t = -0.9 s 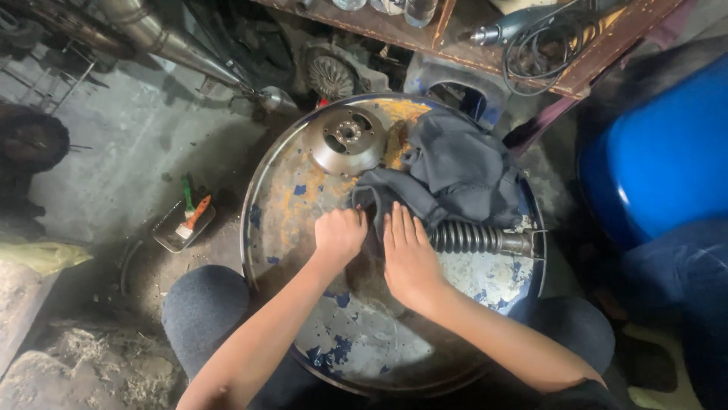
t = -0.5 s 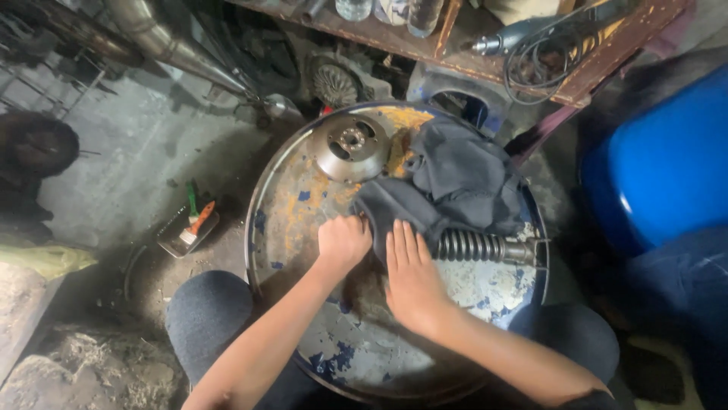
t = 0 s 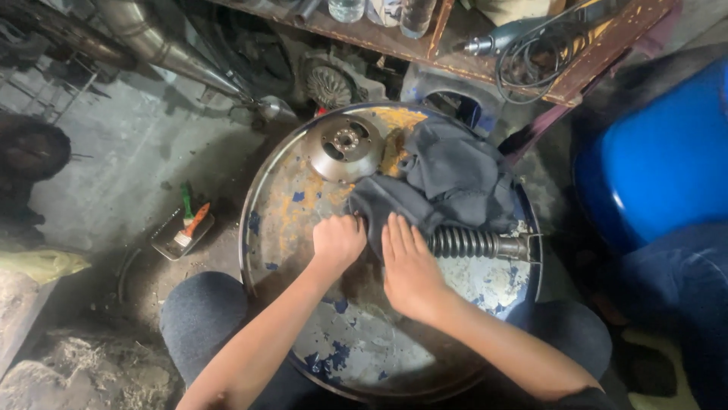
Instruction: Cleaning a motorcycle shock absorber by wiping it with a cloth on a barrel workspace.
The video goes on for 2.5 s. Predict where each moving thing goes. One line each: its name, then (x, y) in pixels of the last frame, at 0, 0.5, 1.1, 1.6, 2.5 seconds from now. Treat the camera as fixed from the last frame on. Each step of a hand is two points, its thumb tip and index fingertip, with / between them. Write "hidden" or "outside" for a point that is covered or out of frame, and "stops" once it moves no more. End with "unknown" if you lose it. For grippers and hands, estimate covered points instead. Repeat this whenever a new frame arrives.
right hand: (388, 277)/(385, 229) (379, 297)/(378, 245) (376, 292)/(375, 244) (385, 299)/(381, 248) (375, 289)/(373, 240)

